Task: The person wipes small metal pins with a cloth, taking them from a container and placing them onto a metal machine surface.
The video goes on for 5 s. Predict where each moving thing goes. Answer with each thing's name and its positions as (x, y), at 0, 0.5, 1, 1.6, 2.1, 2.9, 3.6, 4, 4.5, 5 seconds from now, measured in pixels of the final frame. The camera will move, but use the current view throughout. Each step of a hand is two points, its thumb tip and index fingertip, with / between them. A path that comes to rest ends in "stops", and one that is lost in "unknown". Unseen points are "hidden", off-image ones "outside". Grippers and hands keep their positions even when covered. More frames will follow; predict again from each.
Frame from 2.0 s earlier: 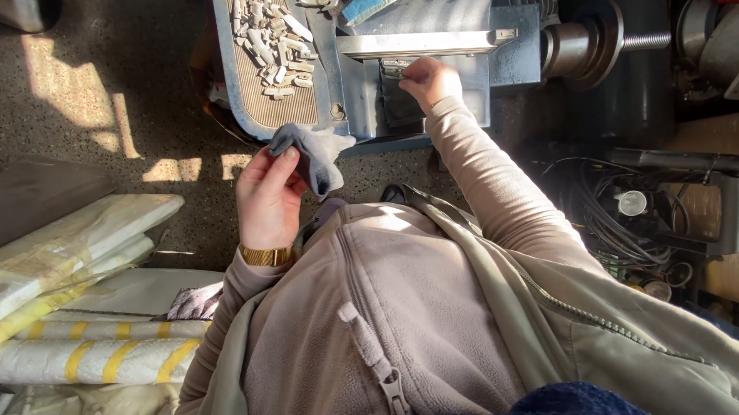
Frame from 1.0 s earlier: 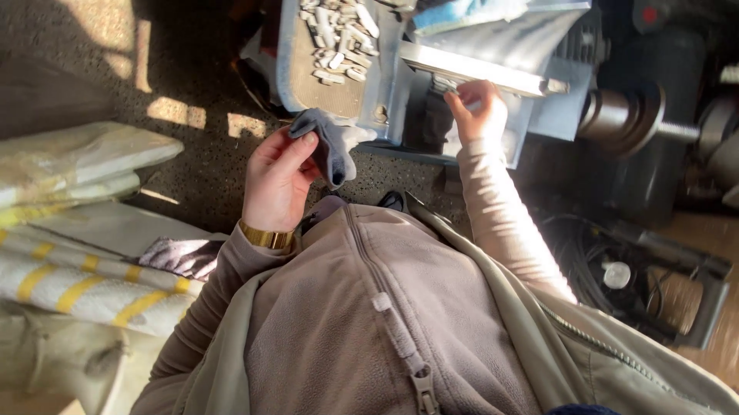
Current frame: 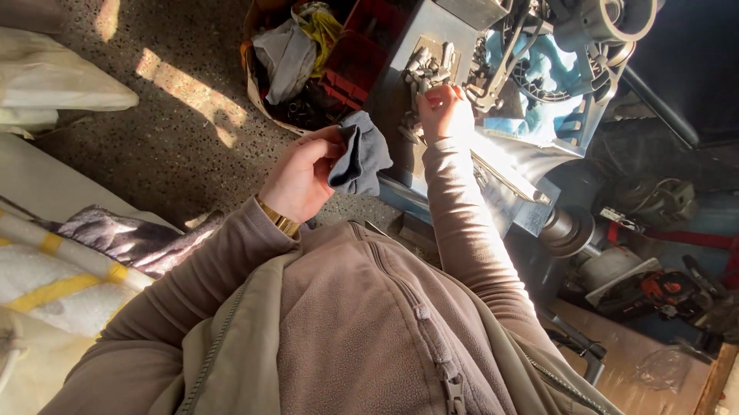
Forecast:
grey cloth: (360, 154) (323, 134) (344, 134) (343, 127) (417, 146) (484, 190) (495, 208) (497, 211) (481, 208) (484, 212)
left hand: (344, 150)/(351, 140) (315, 118)/(323, 112) (339, 125)/(348, 107) (328, 103)/(328, 89) (396, 138)/(388, 131) (474, 184)/(463, 178) (489, 210)/(476, 198) (487, 213)/(474, 201) (481, 207)/(471, 195) (478, 211)/(471, 199)
right hand: (417, 100)/(426, 97) (421, 97)/(427, 99) (372, 122)/(369, 125) (382, 130)/(356, 132) (404, 153)/(430, 145) (484, 198)/(497, 187) (489, 202)/(497, 196) (491, 203)/(498, 199) (472, 217)/(485, 210) (477, 213)/(486, 207)

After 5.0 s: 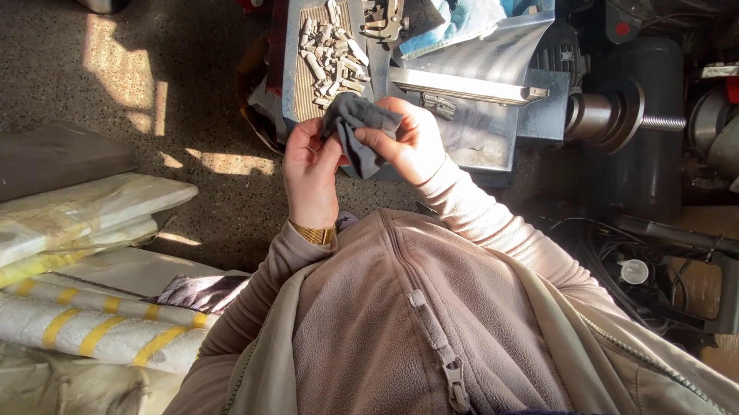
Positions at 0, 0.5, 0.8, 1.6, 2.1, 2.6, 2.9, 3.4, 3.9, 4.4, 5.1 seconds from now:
grey cloth: (358, 129) (364, 131) (360, 131) (368, 153) (367, 158) (365, 160) (354, 160) (359, 153) (354, 150) (309, 147) (256, 134)
small metal pin: hidden hidden hidden (410, 123) (371, 145) (460, 99) (445, 93) (440, 93) (444, 94) hidden hidden
left hand: (340, 130)/(330, 123) (338, 132)/(331, 117) (332, 136)/(321, 116) (355, 148)/(346, 129) (358, 155)/(347, 130) (346, 158)/(337, 135) (336, 159)/(327, 137) (340, 155)/(329, 132) (329, 143)/(322, 134) (287, 133)/(293, 118) (247, 138)/(248, 116)
right hand: (357, 134)/(365, 125) (385, 94)/(374, 96) (385, 117)/(384, 103) (393, 131)/(400, 118) (377, 150)/(382, 148) (465, 102)/(468, 102) (453, 96)/(455, 94) (451, 96)/(454, 95) (484, 122)/(486, 123) (442, 108)/(445, 109) (350, 43)/(350, 37)

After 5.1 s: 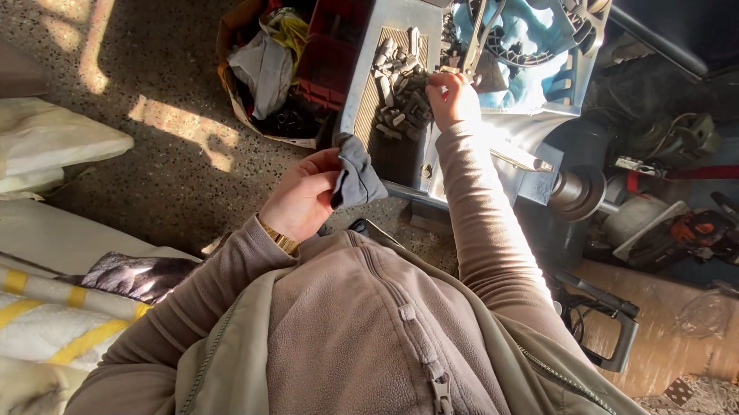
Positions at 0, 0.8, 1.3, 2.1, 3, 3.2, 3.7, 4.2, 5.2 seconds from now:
grey cloth: (357, 174) (339, 143) (336, 150) (318, 156) (336, 165) (318, 169) (346, 168) (337, 168) (335, 176)
small metal pin: (427, 78) (388, 116) (355, 136) (329, 141) hidden hidden hidden hidden hidden
left hand: (345, 176)/(354, 154) (332, 140)/(336, 117) (323, 133)/(329, 120) (286, 141)/(290, 136) (320, 166)/(318, 158) (315, 159)/(313, 151) (336, 168)/(331, 160) (331, 160)/(326, 150) (330, 164)/(325, 158)
right hand: (430, 87)/(429, 79) (406, 128)/(411, 128) (375, 129)/(357, 121) (275, 157)/(268, 149) (343, 152)/(344, 155) (334, 160)/(339, 156) (352, 157)/(353, 159) (350, 160)/(355, 161) (347, 168)/(352, 170)

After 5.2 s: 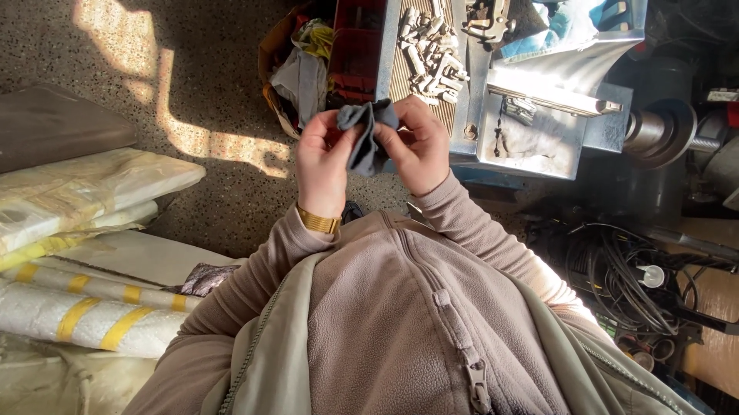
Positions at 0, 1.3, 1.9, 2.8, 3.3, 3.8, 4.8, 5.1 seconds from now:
grey cloth: (367, 133) (453, 116) (500, 139) (539, 150) (531, 142) (523, 138) (535, 139) (493, 139)
small metal pin: hidden hidden (523, 116) (540, 123) hidden hidden hidden (548, 148)
left hand: (361, 121)/(355, 117) (444, 105)/(438, 96) (494, 118)/(496, 108) (540, 141)/(533, 132) (535, 134)/(521, 124) (531, 123)/(515, 125) (538, 127)/(522, 116) (486, 128)/(480, 120)
right hand: (377, 123)/(383, 124) (456, 108)/(467, 105) (543, 112)/(550, 92) (538, 148)/(544, 139) (530, 153)/(537, 146) (548, 153)/(552, 158) (543, 144)/(548, 136) (559, 156)/(560, 149)

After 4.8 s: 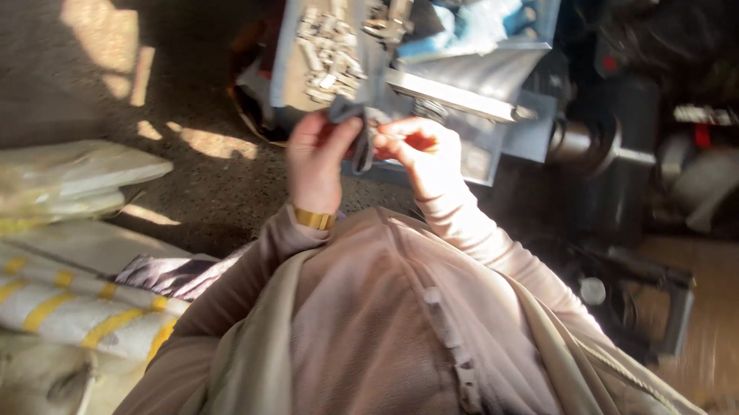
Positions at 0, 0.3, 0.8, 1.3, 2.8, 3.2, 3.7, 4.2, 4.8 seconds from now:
grey cloth: (359, 130) (319, 128) (323, 132) (303, 135) (202, 113) (173, 103) (110, 55) (177, 104) (171, 107)
small metal pin: hidden (432, 148) (460, 112) (456, 110) hidden hidden hidden hidden hidden
small metal pin: hidden hidden hidden hidden hidden hidden (317, 51) (141, 47) (166, 77)
left hand: (358, 117)/(345, 106) (306, 116)/(300, 108) (303, 123)/(302, 110) (284, 126)/(281, 112) (177, 102)/(184, 89) (163, 99)/(158, 74) (110, 83)/(94, 48) (177, 104)/(173, 73) (159, 112)/(156, 72)
right hand: (377, 137)/(386, 129) (441, 157)/(445, 150) (471, 120)/(469, 116) (467, 115)/(464, 111) (329, 76)/(330, 68) (301, 64)/(316, 52) (313, 55)/(318, 51) (162, 55)/(150, 43) (234, 72)/(219, 59)

